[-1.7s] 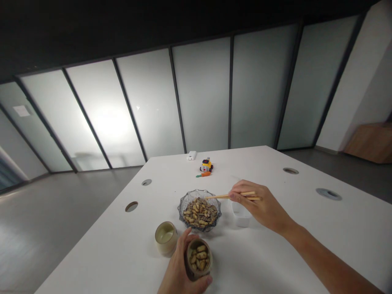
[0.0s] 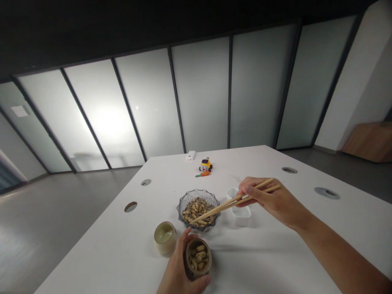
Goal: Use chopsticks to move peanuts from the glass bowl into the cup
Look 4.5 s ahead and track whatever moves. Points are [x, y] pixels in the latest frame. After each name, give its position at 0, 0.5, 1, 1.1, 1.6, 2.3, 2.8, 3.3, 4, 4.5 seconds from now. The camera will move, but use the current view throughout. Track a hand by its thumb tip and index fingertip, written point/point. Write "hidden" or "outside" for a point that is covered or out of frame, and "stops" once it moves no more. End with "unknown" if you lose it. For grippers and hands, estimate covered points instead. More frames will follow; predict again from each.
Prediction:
wooden chopsticks: [236, 202] [224, 200] [220, 205] [220, 205] [235, 195] [237, 212] [234, 197] [224, 205] [232, 197] [237, 206]
peanut in shell: hidden hidden hidden hidden hidden hidden hidden hidden [202, 202] [191, 227]
right hand: [240, 188]/[239, 198] [222, 195]/[223, 204] [217, 200]/[219, 210] [217, 200]/[220, 210] [241, 184]/[238, 194] [242, 196]/[241, 209] [230, 189]/[231, 199] [220, 201]/[222, 211] [229, 191]/[229, 199] [241, 192]/[240, 205]

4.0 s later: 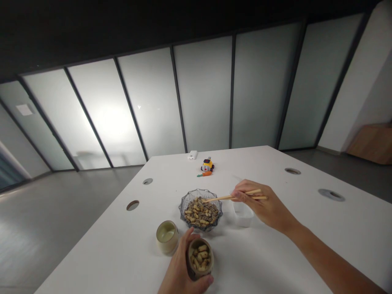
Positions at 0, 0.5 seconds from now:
wooden chopsticks: [235, 197] [241, 207]
peanut in shell: [205, 202] [195, 227]
right hand: [232, 191]/[232, 200] [246, 193]/[244, 205]

